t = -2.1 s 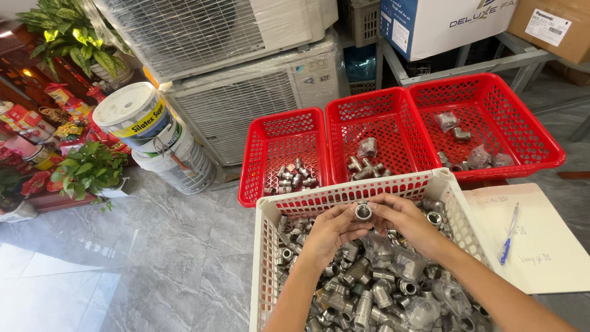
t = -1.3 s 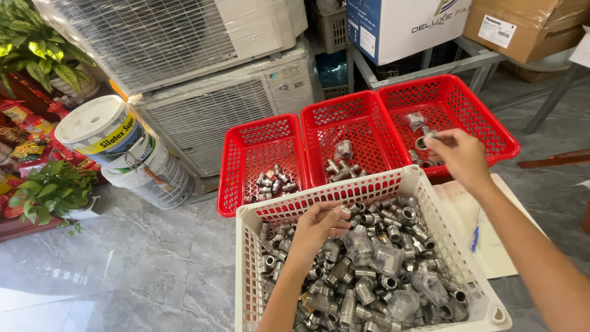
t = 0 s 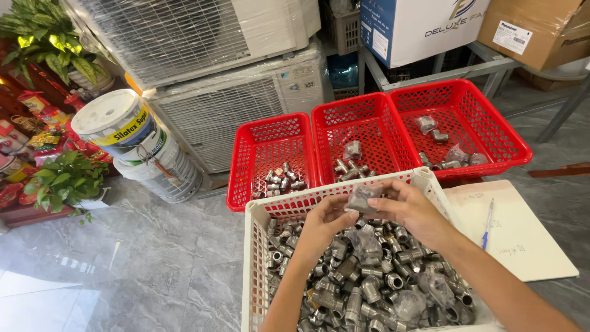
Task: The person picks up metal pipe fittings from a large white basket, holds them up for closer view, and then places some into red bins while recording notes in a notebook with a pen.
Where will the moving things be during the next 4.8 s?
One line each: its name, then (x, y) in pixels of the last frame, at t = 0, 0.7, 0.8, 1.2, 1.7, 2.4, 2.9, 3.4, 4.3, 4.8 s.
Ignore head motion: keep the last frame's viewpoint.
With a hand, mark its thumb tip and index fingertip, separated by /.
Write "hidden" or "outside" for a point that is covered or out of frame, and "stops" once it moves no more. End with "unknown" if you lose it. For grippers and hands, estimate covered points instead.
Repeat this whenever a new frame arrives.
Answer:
plastic-wrapped pipe fitting: (364, 199) (355, 201) (355, 202) (349, 209) (357, 205) (357, 203) (355, 206) (357, 207) (448, 149) (433, 149)
blue ballpoint pen: (488, 224) (488, 224) (488, 224) (488, 224) (488, 224) (488, 224) (488, 224) (488, 224) (488, 224) (506, 227)
left hand: (362, 216)/(353, 199) (344, 206)/(343, 191) (342, 206)/(342, 190) (339, 209)/(339, 185) (354, 216)/(344, 186) (355, 212)/(349, 190) (341, 201)/(349, 216) (340, 197)/(349, 222) (354, 212)/(361, 228) (396, 241)/(392, 242)
right hand: (370, 203)/(368, 189) (366, 215)/(370, 192) (362, 220)/(365, 197) (362, 225)/(361, 202) (373, 217)/(372, 197) (373, 214)/(370, 192) (370, 215)/(364, 194) (374, 208)/(366, 208) (466, 142)/(461, 154) (488, 234)/(477, 214)

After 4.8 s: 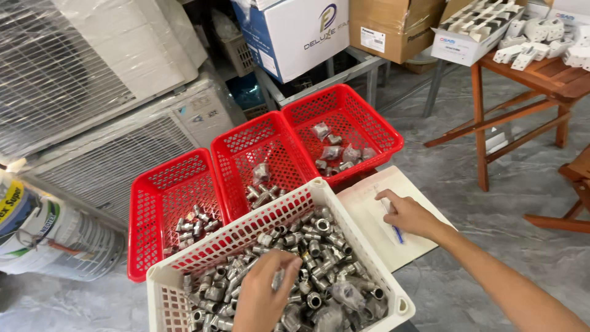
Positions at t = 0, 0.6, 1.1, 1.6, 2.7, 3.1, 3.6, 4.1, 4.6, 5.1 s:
blue ballpoint pen: (391, 217) (460, 199) (457, 205) (455, 207) (461, 198) (428, 220) (398, 227) stops
small threaded steel fitting: hidden hidden hidden hidden hidden hidden hidden hidden (286, 245) (260, 236)
left hand: (298, 266)/(298, 267) (448, 279)/(444, 266) (428, 257)/(417, 244) (428, 259)/(419, 246) (429, 259)/(417, 244) (430, 264)/(422, 247) unknown
right hand: (391, 219)/(379, 204) (430, 210)/(442, 213) (430, 218)/(437, 225) (429, 218)/(440, 226) (432, 212)/(445, 220) (422, 213)/(416, 204) (420, 209)/(407, 189) (318, 238)/(312, 235) (294, 253)/(291, 246) (274, 234)/(268, 230)

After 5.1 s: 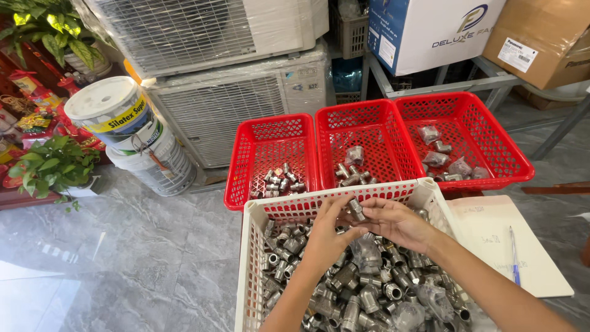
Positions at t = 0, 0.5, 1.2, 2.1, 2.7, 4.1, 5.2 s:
small threaded steel fitting: (357, 209) (367, 214) (365, 216) (361, 214) (356, 216) (363, 221) (360, 213)
left hand: (367, 231)/(354, 196) (364, 229)/(360, 208) (351, 227)/(359, 213) (365, 223)/(357, 207) (360, 227)/(355, 205) (372, 233)/(364, 204) (347, 210)/(353, 207)
right hand: (367, 213)/(360, 207) (372, 222)/(363, 204) (366, 227)/(362, 208) (369, 216)/(355, 225) (369, 217)/(356, 212) (370, 213)/(356, 225) (373, 214)/(359, 210)

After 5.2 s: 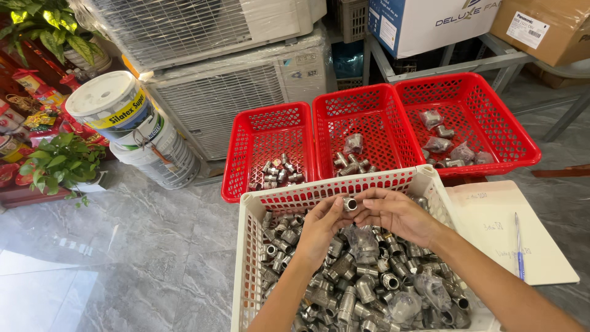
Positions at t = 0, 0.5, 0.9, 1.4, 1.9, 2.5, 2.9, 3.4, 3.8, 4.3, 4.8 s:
small threaded steel fitting: (350, 205) (287, 163) (291, 153) stops
small threaded steel fitting: hidden hidden hidden (368, 218) (363, 210) (363, 207) (358, 205) (357, 202) (359, 206) (362, 202) (367, 200)
left hand: (342, 200)/(349, 197) (293, 165)/(284, 163) (318, 181)/(317, 173) (358, 222)/(358, 202) (369, 217)/(368, 202) (370, 216)/(363, 201) (360, 216)/(356, 199) (366, 212)/(356, 191) (357, 204)/(356, 199) (361, 203)/(366, 206) (370, 219)/(363, 193)
right hand: (369, 203)/(355, 200) (373, 195)/(366, 194) (386, 227)/(381, 223) (374, 226)/(372, 219) (378, 200)/(364, 200) (383, 199)/(365, 198) (387, 200)/(369, 198) (380, 209)/(364, 196) (372, 219)/(361, 197) (367, 214)/(362, 199) (379, 198)/(369, 195)

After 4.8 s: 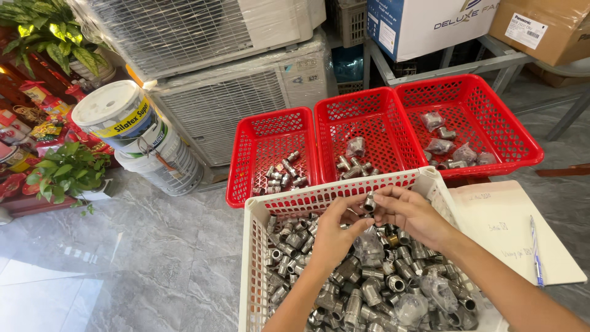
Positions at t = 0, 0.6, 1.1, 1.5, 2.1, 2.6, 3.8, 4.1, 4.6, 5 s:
small threaded steel fitting: (370, 202) (367, 210) (360, 204) (361, 205) (296, 168) hidden (306, 158) stops
left hand: (373, 221)/(365, 195) (371, 219)/(372, 202) (360, 205)/(357, 193) (356, 203)/(360, 196) (305, 166)/(297, 170) (310, 170)/(307, 166) (369, 217)/(361, 200) (376, 219)/(369, 206) (372, 213)/(365, 197) (370, 214)/(367, 193)
right hand: (381, 200)/(372, 198) (377, 203)/(362, 214) (374, 204)/(362, 219) (379, 204)/(366, 215) (378, 200)/(371, 206) (389, 216)/(387, 215) (376, 207)/(369, 198) (377, 210)/(365, 202) (377, 210)/(365, 205) (378, 214)/(369, 201)

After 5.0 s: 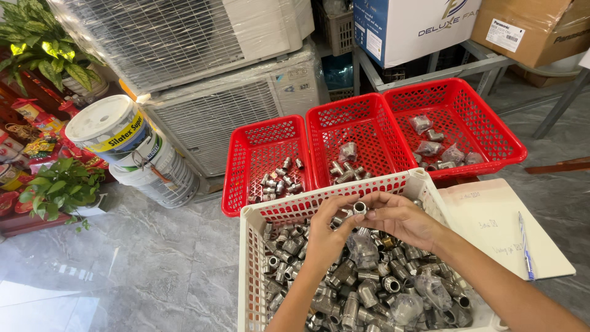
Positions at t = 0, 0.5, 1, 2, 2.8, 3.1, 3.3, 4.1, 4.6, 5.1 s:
small threaded steel fitting: (359, 208) (362, 206) (357, 206) (356, 215) (358, 206) (354, 204) (346, 200) hidden hidden hidden
short steel pipe fitting: hidden hidden hidden hidden hidden hidden hidden hidden (380, 223) (363, 211)
left hand: (364, 215)/(360, 195) (364, 219)/(362, 209) (359, 220)/(351, 207) (367, 222)/(359, 207) (358, 215)/(354, 199) (353, 209)/(350, 198) (339, 200)/(343, 198) (336, 199)/(333, 194) (349, 221)/(346, 212) (367, 223)/(365, 205)
right hand: (372, 216)/(363, 203) (376, 208)/(368, 192) (377, 207)/(370, 190) (372, 213)/(355, 209) (374, 204)/(364, 201) (375, 205)/(363, 202) (374, 204)/(359, 202) (386, 218)/(382, 217) (387, 227)/(382, 221) (377, 212)/(367, 204)

